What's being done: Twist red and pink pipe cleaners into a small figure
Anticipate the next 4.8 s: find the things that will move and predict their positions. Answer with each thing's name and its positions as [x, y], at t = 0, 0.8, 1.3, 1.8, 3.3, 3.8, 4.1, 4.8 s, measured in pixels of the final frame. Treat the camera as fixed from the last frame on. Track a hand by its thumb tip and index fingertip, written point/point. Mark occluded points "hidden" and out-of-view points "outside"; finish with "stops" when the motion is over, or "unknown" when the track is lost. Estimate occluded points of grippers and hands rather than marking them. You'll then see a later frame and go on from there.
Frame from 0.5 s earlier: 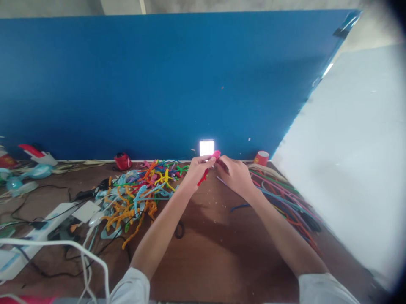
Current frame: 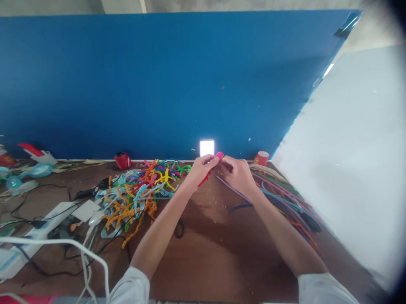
red and pink pipe cleaner figure: [218, 158] [210, 155] [210, 156] [212, 155] [217, 157] [202, 151] stops
left hand: [221, 157]/[222, 163] [211, 153]/[212, 156] [210, 153]/[211, 158] [214, 153]/[213, 159] [217, 157]/[219, 159] [200, 147]/[204, 153] [197, 144]/[202, 150] [202, 147]/[201, 148]
right hand: [219, 163]/[223, 171] [217, 165]/[220, 171] [221, 166]/[216, 168] [216, 164]/[214, 164] [218, 159]/[216, 168] [220, 162]/[217, 167] [218, 164]/[216, 170] [220, 165]/[226, 173]

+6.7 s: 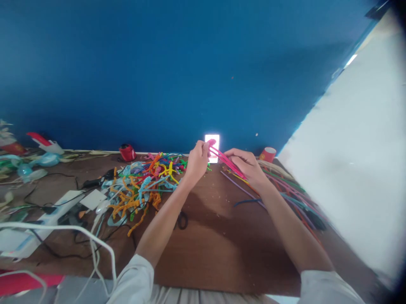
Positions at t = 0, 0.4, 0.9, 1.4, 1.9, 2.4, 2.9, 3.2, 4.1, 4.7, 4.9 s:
red and pink pipe cleaner figure: [211, 147] [212, 147] [213, 148] [214, 149] [213, 147] [221, 150] [223, 151] [222, 151] [216, 153] stops
left hand: [208, 143]/[209, 152] [209, 145]/[210, 152] [216, 146]/[213, 150] [214, 145]/[215, 150] [214, 145]/[215, 147] [221, 149]/[222, 151] [223, 152]/[224, 157] [218, 152]/[218, 160] [221, 156]/[219, 159] [222, 152]/[220, 159] [222, 153]/[220, 158]
right hand: [229, 157]/[222, 162] [221, 159]/[218, 157] [223, 159]/[219, 160] [228, 158]/[221, 158] [228, 154]/[230, 163] [223, 157]/[221, 164] [222, 157]/[222, 164] [222, 159]/[223, 166] [225, 156]/[226, 166] [226, 159]/[223, 161] [224, 157]/[222, 160]

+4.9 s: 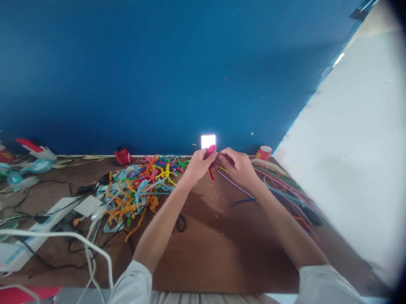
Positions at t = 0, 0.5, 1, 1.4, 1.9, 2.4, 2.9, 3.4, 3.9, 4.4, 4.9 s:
red and pink pipe cleaner figure: [211, 152] [214, 155] [213, 159] [213, 164] [212, 157] [210, 151] [209, 151] [211, 151] [207, 151] [206, 149] [205, 148]
left hand: [219, 152]/[217, 158] [220, 158]/[217, 162] [215, 164]/[215, 165] [214, 169]/[211, 171] [214, 162]/[212, 165] [217, 153]/[213, 158] [219, 154]/[214, 159] [221, 154]/[216, 156] [214, 153]/[212, 157] [214, 151]/[211, 155] [208, 150]/[207, 152]
right hand: [221, 157]/[219, 160] [222, 160]/[220, 162] [221, 168]/[219, 168] [217, 174]/[212, 177] [214, 164]/[211, 168] [219, 160]/[216, 159] [219, 159]/[217, 163] [220, 158]/[219, 165] [218, 163]/[216, 162] [220, 161]/[217, 162] [228, 153]/[226, 155]

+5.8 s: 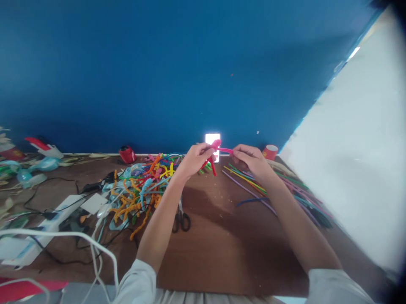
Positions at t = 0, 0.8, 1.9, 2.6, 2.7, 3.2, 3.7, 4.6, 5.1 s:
red and pink pipe cleaner figure: [215, 148] [225, 156] [222, 148] [211, 144] [210, 143] [214, 145] [218, 146] [224, 151] [228, 150]
left hand: [216, 149]/[216, 158] [228, 159]/[227, 161] [225, 150]/[222, 150] [214, 142]/[212, 147] [212, 142]/[211, 148] [217, 143]/[216, 151] [220, 145]/[219, 155] [226, 149]/[224, 153] [230, 154]/[228, 157]
right hand: [234, 153]/[235, 160] [228, 160]/[227, 164] [236, 152]/[236, 158] [243, 146]/[238, 141] [238, 150]/[235, 140] [234, 155]/[229, 151] [233, 155]/[229, 154] [229, 156]/[226, 158] [230, 153]/[229, 163]

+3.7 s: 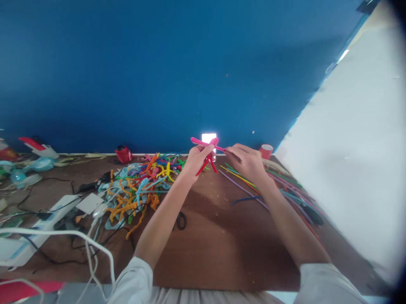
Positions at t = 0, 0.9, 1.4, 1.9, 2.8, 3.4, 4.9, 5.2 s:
red and pink pipe cleaner figure: [213, 145] [218, 150] [222, 149] [224, 147] [223, 149] [226, 146] [224, 147] [218, 145]
left hand: [215, 144]/[214, 154] [220, 148]/[219, 153] [224, 153]/[222, 156] [224, 149]/[221, 154] [222, 147]/[220, 153] [227, 151]/[225, 154] [225, 150]/[224, 154] [219, 145]/[217, 151]
right hand: [228, 154]/[224, 153] [224, 155]/[221, 157] [224, 152]/[224, 161] [227, 154]/[228, 163] [230, 156]/[227, 157] [228, 150]/[233, 160] [229, 147]/[231, 160] [230, 147]/[230, 155]

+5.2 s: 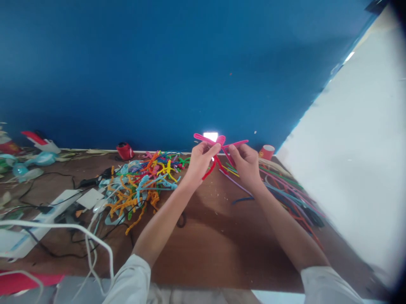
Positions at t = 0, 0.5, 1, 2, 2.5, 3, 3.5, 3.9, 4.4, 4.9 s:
left hand: [221, 143]/[219, 150] [220, 143]/[214, 151] [226, 148]/[223, 154] [226, 149]/[222, 159] [229, 153]/[224, 160] [226, 149]/[223, 157] [227, 150]/[221, 158] [226, 150]/[222, 157] [227, 147]/[223, 154] [222, 143]/[219, 153]
right hand: [232, 146]/[231, 154] [228, 156]/[221, 150] [230, 150]/[231, 156] [231, 156]/[225, 148] [229, 155]/[226, 155] [229, 147]/[233, 160] [231, 152]/[230, 152] [228, 155]/[224, 157] [224, 151]/[225, 158] [226, 156]/[221, 152]

